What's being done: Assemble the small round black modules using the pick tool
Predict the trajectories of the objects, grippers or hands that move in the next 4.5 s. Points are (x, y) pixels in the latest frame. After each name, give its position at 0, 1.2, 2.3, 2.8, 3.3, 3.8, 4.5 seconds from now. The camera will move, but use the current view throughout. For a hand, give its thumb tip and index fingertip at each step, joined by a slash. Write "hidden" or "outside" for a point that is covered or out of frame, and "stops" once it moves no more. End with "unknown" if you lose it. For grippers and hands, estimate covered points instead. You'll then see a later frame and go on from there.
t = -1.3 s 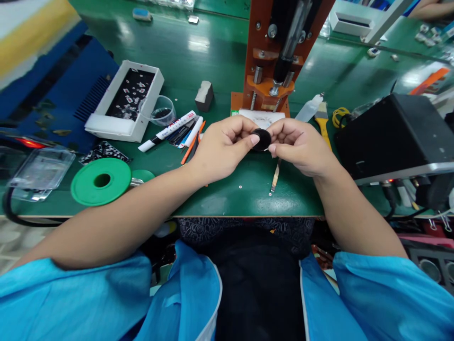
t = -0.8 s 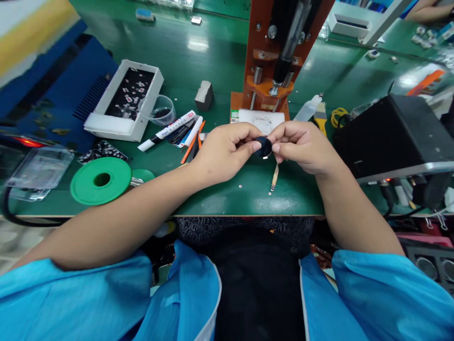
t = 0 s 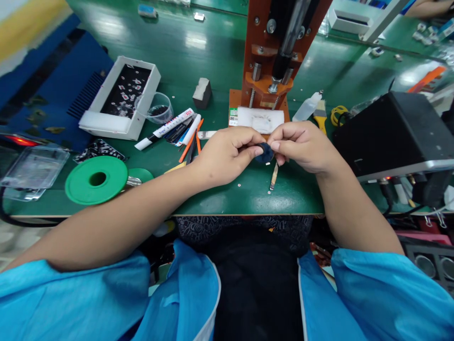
small round black module: (265, 153) (262, 147) (263, 156) (260, 147) (263, 150) (263, 149) (259, 142)
left hand: (259, 150)/(264, 155) (257, 142)/(253, 149) (259, 150)/(255, 157) (260, 140)/(253, 150) (260, 143)/(253, 152) (261, 143)/(253, 153) (259, 135)/(250, 146)
right hand: (260, 151)/(269, 152) (264, 158)/(265, 145) (266, 155)/(266, 151) (266, 159)/(265, 143) (265, 153)/(266, 145) (259, 146)/(268, 145) (261, 151)/(266, 142)

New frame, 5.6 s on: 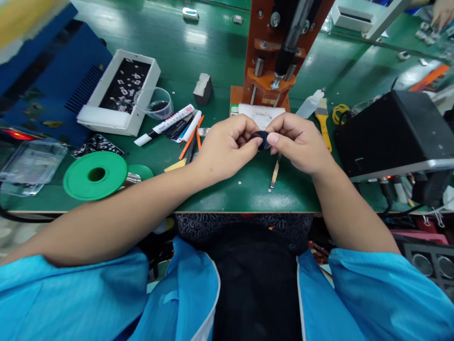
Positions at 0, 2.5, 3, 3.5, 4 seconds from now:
left hand: (258, 142)/(253, 143) (63, 238)/(68, 237) (63, 244)/(68, 244) (100, 237)/(83, 239) (105, 236)/(87, 234)

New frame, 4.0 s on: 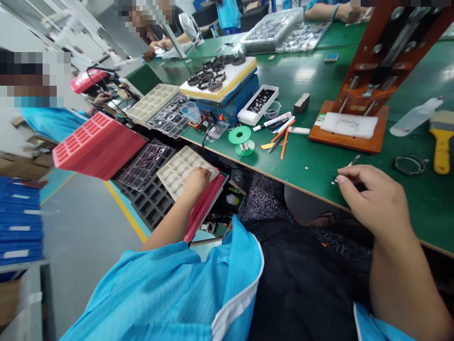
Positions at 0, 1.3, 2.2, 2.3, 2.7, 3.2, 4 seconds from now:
round metal watch case ring: hidden hidden hidden (267, 63) (350, 131) (347, 133) (351, 133)
round black module with gold circuitry: hidden hidden hidden (267, 63) (351, 130) (347, 133) (351, 133)
left hand: (214, 180)/(208, 175) (210, 92)/(202, 89) (258, 64)/(252, 60) (269, 66)/(266, 62) (360, 122)/(345, 120) (353, 124)/(343, 121) (359, 116)/(349, 116)
right hand: (341, 179)/(335, 176) (343, 178)/(337, 178) (344, 174)/(337, 178) (343, 174)/(336, 178) (359, 154)/(359, 143) (340, 147)/(340, 121) (338, 146)/(344, 123)

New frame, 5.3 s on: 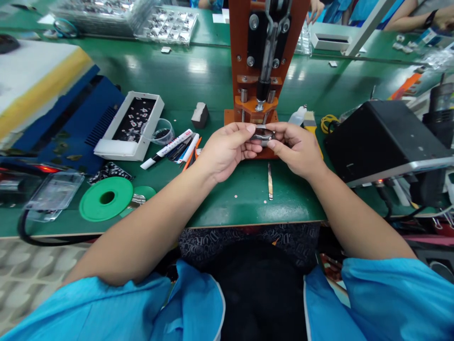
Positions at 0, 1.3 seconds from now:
left hand: (255, 125)/(253, 129) (246, 139)/(253, 137)

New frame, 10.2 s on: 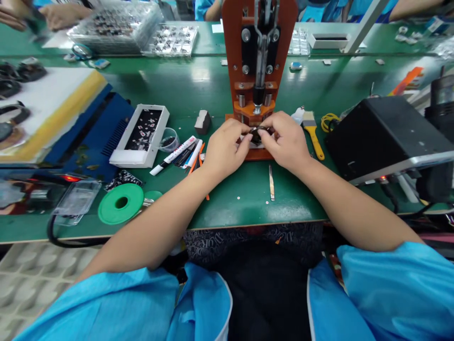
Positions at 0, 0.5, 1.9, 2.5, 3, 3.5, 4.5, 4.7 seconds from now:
round metal watch case ring: (258, 134) (266, 133) (257, 137) (258, 137) (258, 137) (259, 135) (307, 157) (307, 158)
round black module with gold circuitry: (258, 134) (266, 134) (257, 139) (258, 138) (257, 139) (258, 135) (256, 165) (257, 166)
left hand: (247, 136)/(250, 138) (259, 142)/(253, 150) (255, 128)/(248, 139) (258, 126)/(249, 139) (255, 128)/(243, 128) (265, 137)/(247, 136) (255, 166)/(252, 167) (255, 168)/(254, 169)
right hand: (259, 132)/(260, 135) (254, 126)/(264, 132) (251, 130)/(259, 135) (251, 131)/(257, 134) (251, 131)/(259, 133) (248, 127)/(259, 125) (287, 153)/(301, 153) (289, 155)/(300, 156)

